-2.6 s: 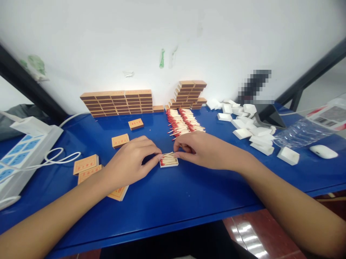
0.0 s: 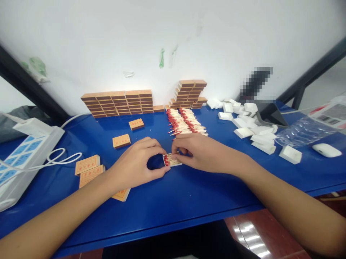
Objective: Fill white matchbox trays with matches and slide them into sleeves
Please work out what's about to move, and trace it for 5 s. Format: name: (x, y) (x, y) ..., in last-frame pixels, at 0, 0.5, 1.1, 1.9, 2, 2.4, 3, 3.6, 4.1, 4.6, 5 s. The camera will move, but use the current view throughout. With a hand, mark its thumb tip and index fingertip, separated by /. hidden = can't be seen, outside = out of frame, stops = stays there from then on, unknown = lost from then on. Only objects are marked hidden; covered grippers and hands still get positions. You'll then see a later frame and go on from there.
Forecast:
white matchbox tray: (172, 160) (173, 159) (172, 159) (171, 159) (171, 159) (171, 158) (172, 158) (171, 158) (169, 146) (166, 142) (164, 145)
orange matchbox sleeve: (122, 141) (122, 141) (122, 141) (122, 141) (122, 141) (122, 141) (122, 141) (122, 141) (129, 141) (147, 145) (147, 146)
left hand: (169, 167)/(168, 158) (169, 167)/(169, 157) (168, 166)/(168, 155) (167, 165)/(167, 155) (167, 165)/(167, 155) (167, 165)/(167, 155) (167, 166)/(168, 156) (167, 165)/(165, 147) (136, 147)/(130, 142) (151, 155)/(151, 142) (152, 154)/(152, 143)
right hand: (175, 156)/(178, 157) (177, 153)/(180, 154) (172, 154)/(174, 156) (175, 154)/(172, 158) (175, 154)/(171, 158) (176, 156)/(174, 160) (174, 155)/(176, 155) (173, 164)/(171, 149) (173, 153)/(173, 145) (168, 149)/(169, 140) (165, 156)/(165, 143)

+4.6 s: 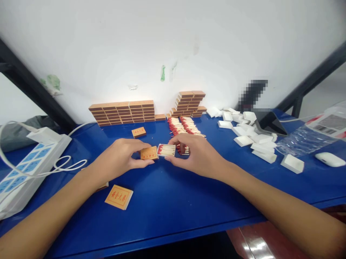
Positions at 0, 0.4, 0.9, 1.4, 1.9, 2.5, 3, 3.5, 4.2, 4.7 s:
white matchbox tray: (167, 150) (165, 153) (164, 154) (163, 165) hidden hidden hidden hidden hidden hidden
orange matchbox sleeve: (149, 153) (149, 154) (155, 155) (159, 163) (135, 129) (130, 130) (133, 128) stops
orange matchbox sleeve: (92, 171) (92, 171) (92, 171) (92, 171) (92, 171) (92, 171) (92, 171) (92, 171) (119, 153) (128, 148)
orange matchbox sleeve: (103, 186) (103, 186) (103, 186) (103, 186) (103, 186) (103, 186) (103, 186) (103, 186) (124, 162) (130, 156)
left hand: (153, 162)/(153, 150) (153, 162)/(154, 151) (159, 165)/(160, 150) (162, 170)/(167, 156) (140, 134)/(135, 128) (134, 136)/(131, 128) (129, 135)/(122, 123) (95, 189)/(104, 163) (127, 169)/(131, 146) (139, 163)/(141, 143)
right hand: (168, 157)/(170, 149) (166, 164)/(166, 151) (163, 167)/(163, 152) (163, 174)/(165, 160) (169, 153)/(170, 154) (171, 153)/(172, 155) (172, 152)/(173, 156) (178, 142)/(179, 146) (203, 116)/(204, 120) (224, 123)/(222, 121)

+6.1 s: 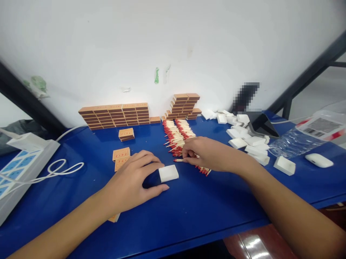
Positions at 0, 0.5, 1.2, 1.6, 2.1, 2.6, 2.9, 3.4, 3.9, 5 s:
white matchbox tray: (169, 173) (168, 171) (166, 169) (162, 166) stops
small bunch of red-tipped matches: (181, 160) (170, 170) (167, 173) (163, 171) (163, 171) hidden hidden hidden hidden hidden
small bunch of red-tipped matches: hidden hidden hidden (183, 155) (183, 155) (168, 166) (166, 167) (165, 169) (165, 171) hidden
left hand: (167, 185)/(166, 169) (164, 179)/(164, 169) (161, 176)/(162, 165) (158, 173)/(158, 163) (158, 174)/(159, 164) (161, 175)/(161, 165) (161, 176)/(161, 166) (160, 176)/(161, 167) (160, 176)/(160, 167) (158, 175)/(159, 164)
right hand: (187, 160)/(187, 162) (178, 168)/(180, 170) (184, 148)/(185, 152) (186, 153)/(189, 154) (185, 153)/(188, 153) (167, 167)/(170, 167) (166, 168)/(166, 167) (165, 169)/(167, 169) (166, 168)/(168, 170) (184, 154)/(188, 155)

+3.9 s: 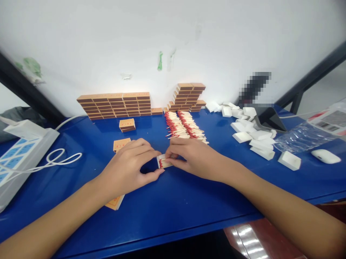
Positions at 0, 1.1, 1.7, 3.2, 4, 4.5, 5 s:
small bunch of red-tipped matches: hidden hidden hidden (183, 147) (181, 147) (174, 151) (174, 151)
right hand: (167, 160)/(169, 161) (187, 145)/(190, 147) (187, 144)/(193, 147) (186, 143)/(193, 146) (182, 146)/(187, 148) (175, 153)/(180, 155) (177, 153)/(180, 154)

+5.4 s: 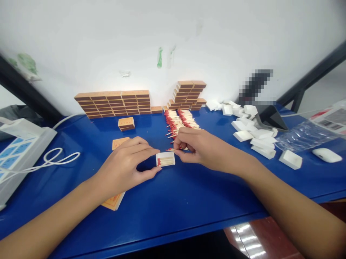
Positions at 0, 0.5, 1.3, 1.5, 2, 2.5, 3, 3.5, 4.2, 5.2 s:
small bunch of red-tipped matches: (173, 150) (172, 150) (171, 151) (170, 154) (166, 159) (166, 160) hidden hidden hidden hidden
right hand: (176, 152)/(180, 154) (176, 154)/(180, 154) (176, 154)/(178, 155) (173, 157)/(174, 157) (171, 162)/(171, 162) (167, 161)/(168, 162) (185, 141)/(188, 143) (187, 150)/(190, 152) (179, 153)/(183, 154) (182, 154)/(185, 156)

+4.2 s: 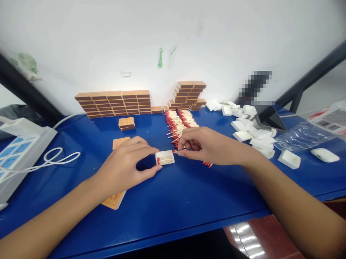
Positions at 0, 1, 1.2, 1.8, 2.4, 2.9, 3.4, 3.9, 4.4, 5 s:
small bunch of red-tipped matches: (179, 152) (180, 153) (180, 153) (179, 154) (180, 147) (167, 158) (166, 158) (166, 158) hidden hidden
right hand: (179, 153)/(183, 154) (183, 154)/(186, 155) (182, 154)/(186, 156) (185, 157)/(184, 157) (185, 150)/(186, 152) (174, 159)/(173, 160) (170, 157)/(169, 157) (170, 157)/(168, 156) (169, 156)/(169, 157) (180, 148)/(182, 149)

